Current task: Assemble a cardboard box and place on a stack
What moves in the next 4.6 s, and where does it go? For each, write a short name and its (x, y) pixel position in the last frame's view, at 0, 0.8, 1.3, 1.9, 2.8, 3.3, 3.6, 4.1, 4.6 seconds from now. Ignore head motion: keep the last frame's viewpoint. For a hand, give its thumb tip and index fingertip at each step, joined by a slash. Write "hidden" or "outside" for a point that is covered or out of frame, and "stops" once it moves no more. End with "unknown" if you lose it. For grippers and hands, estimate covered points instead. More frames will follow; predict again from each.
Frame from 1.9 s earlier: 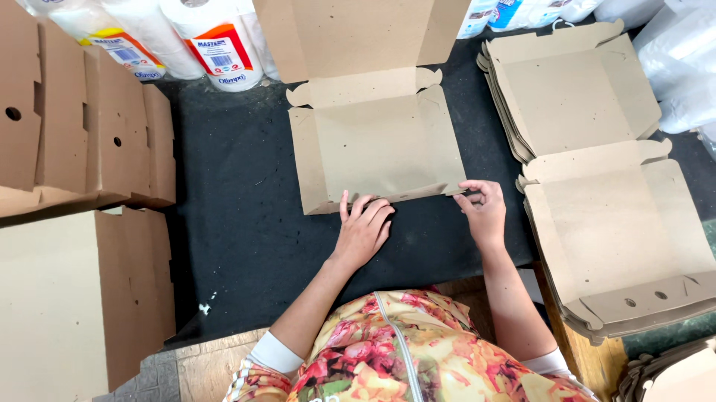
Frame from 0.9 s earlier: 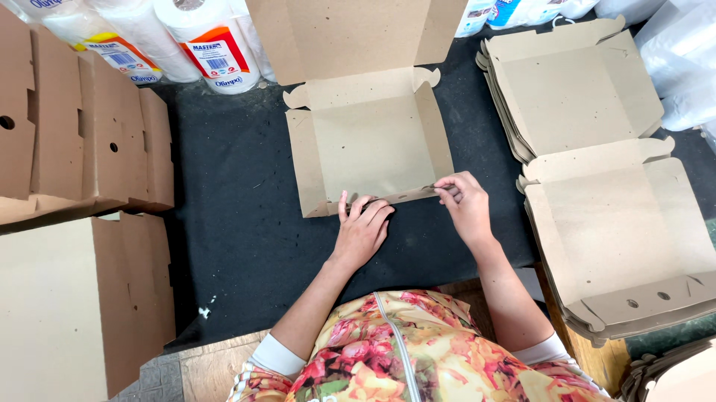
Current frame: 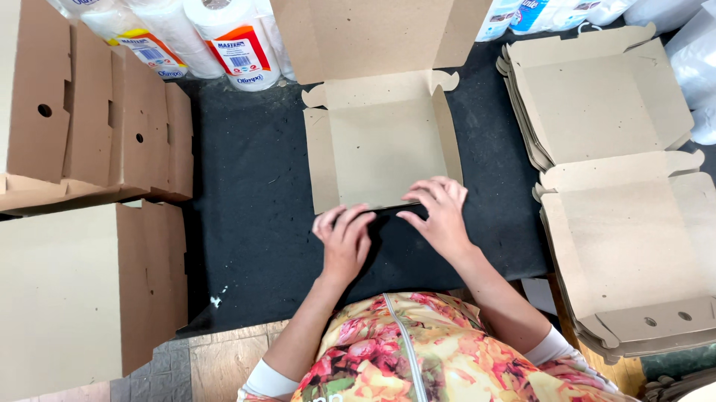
brown cardboard box with hinged lid: (378, 100) (378, 102) (380, 101) (380, 107) (455, 109) (452, 126) (445, 124) stops
left hand: (370, 229)/(379, 219) (330, 213)/(327, 214) (348, 208)/(346, 210) (324, 223)/(322, 221) (363, 226)/(362, 226) (347, 196)/(354, 196) (356, 200)/(355, 195) stops
right hand: (401, 210)/(408, 198) (369, 203)/(372, 205) (373, 204)/(373, 198) (447, 148)/(472, 119) (519, 164)/(508, 170) (462, 195)/(482, 168) (434, 183)/(435, 179) (420, 173)/(423, 180) (408, 171)/(420, 173)

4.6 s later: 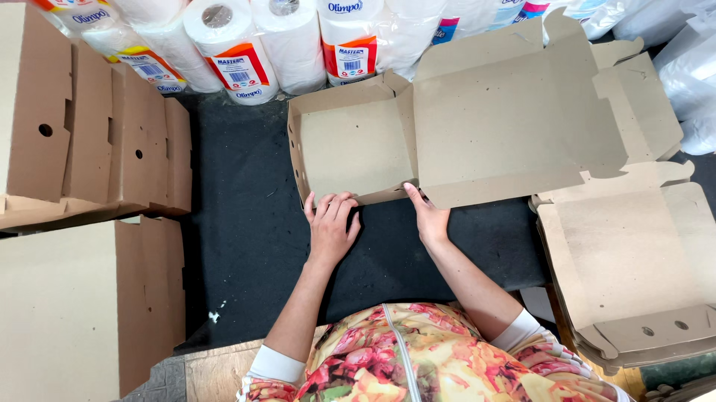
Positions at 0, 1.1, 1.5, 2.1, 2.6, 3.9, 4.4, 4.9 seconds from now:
brown cardboard box with hinged lid: (442, 132) (350, 163) (347, 158) (344, 161) (336, 158) (363, 152) (339, 134) (304, 115)
left hand: (357, 211)/(356, 205) (327, 237)/(328, 237) (383, 216)/(389, 207) (376, 205)/(375, 196) (378, 207)/(380, 204) (331, 34)/(345, 64) (263, 5)/(317, 19) (109, 124)/(193, 61)
right hand: (407, 180)/(419, 183) (515, 181)/(495, 173) (493, 192)/(491, 177) (492, 191)/(497, 188) (462, 196)/(465, 193) (488, 184)/(495, 137) (501, 173)/(518, 125) (432, 193)/(427, 176)

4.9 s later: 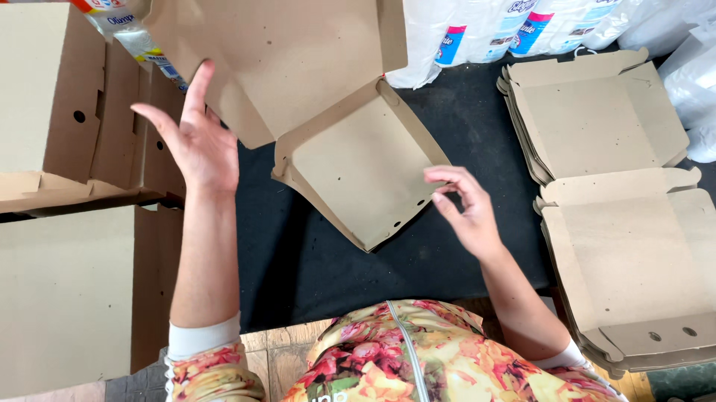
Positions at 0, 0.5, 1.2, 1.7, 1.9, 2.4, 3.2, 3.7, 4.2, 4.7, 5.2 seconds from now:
brown cardboard box with hinged lid: (319, 112) (293, 119) (351, 141) (356, 145) (357, 146) (356, 147) (372, 140) (417, 137) stops
left hand: (143, 110)/(218, 59) (158, 222)/(195, 147) (264, 224)/(258, 208) (364, 204)/(365, 193) (365, 202)/(363, 201) (373, 197)/(370, 200) (386, 194)/(383, 192) (346, 220)/(355, 205) (276, 224)/(290, 205) (275, 214)/(279, 214) (300, 206)/(297, 207)
right hand: (439, 190)/(433, 173) (368, 250)/(359, 239) (430, 188)/(436, 193) (411, 201)/(422, 199) (408, 195)/(408, 192) (405, 191)/(404, 189) (415, 189)/(423, 190) (435, 196)/(432, 179) (379, 208)/(378, 204) (379, 185)/(378, 188) (379, 188)/(379, 189)

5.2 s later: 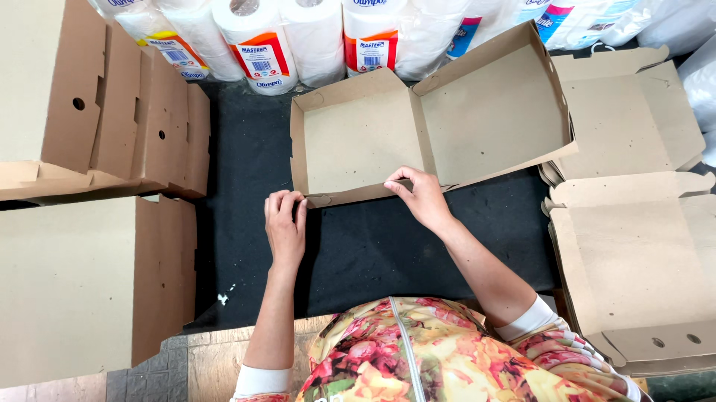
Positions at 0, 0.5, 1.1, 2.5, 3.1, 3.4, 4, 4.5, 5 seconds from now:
brown cardboard box with hinged lid: (425, 127) (424, 127) (420, 130) (413, 149) (405, 147) (403, 150) (401, 149) (399, 151) (393, 151)
left hand: (305, 201)/(302, 201) (308, 200)/(305, 201) (298, 188)/(273, 183) (355, 186)/(338, 139) (312, 194)/(327, 174) (333, 188)/(326, 180) (333, 195)/(327, 185) (343, 204)/(336, 197) (331, 212)/(327, 203)
right hand: (387, 185)/(387, 186) (384, 186)/(385, 187) (383, 191)/(383, 191) (483, 186)/(471, 182) (493, 178)/(475, 169) (472, 178)/(472, 169) (470, 186)/(474, 171) (458, 201)/(464, 186) (459, 192)/(462, 184)

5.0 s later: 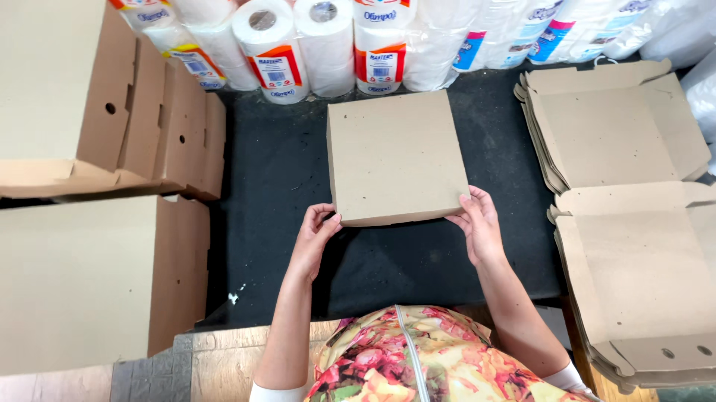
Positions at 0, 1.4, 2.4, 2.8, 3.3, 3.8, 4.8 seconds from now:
brown cardboard box with hinged lid: (397, 156) (27, 332) (92, 294) hidden hidden hidden hidden
left hand: (337, 214)/(333, 206) (116, 389)/(123, 399) (379, 229)/(342, 200) (552, 242)/(548, 191) (594, 321)/(611, 317) (589, 314)/(608, 314) (633, 350)/(649, 339)
right hand: (462, 198)/(465, 190) (263, 289)/(248, 246) (454, 244)/(449, 224) (577, 323)/(577, 305) outside outside outside/(671, 398)

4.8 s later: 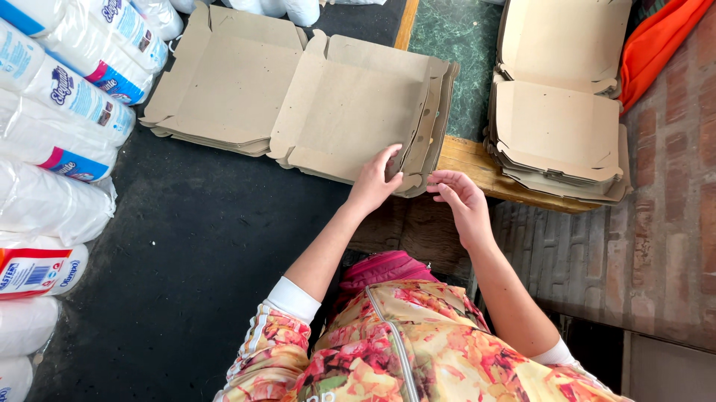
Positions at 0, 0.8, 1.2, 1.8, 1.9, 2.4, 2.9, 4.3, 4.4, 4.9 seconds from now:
flat die-cut cardboard box blank: (298, 100) (298, 100) (297, 99) (295, 99) (296, 100) (296, 98) (296, 98) (313, 82) (311, 71) (340, 109)
left hand: (405, 172)/(403, 155) (407, 169)/(408, 156) (408, 169)/(402, 157) (402, 179)/(401, 154) (406, 181)/(402, 155) (408, 184)/(404, 158) (392, 169)/(406, 154) (257, 199)/(228, 192) (224, 189)/(200, 185) (180, 173)/(181, 158)
right hand: (441, 186)/(436, 175) (449, 188)/(442, 177) (447, 188)/(439, 180) (445, 172)/(433, 165) (438, 172)/(428, 162) (429, 203)/(408, 166) (420, 187)/(412, 175) (385, 104)/(388, 94) (390, 103)/(395, 91) (429, 143)/(434, 138)

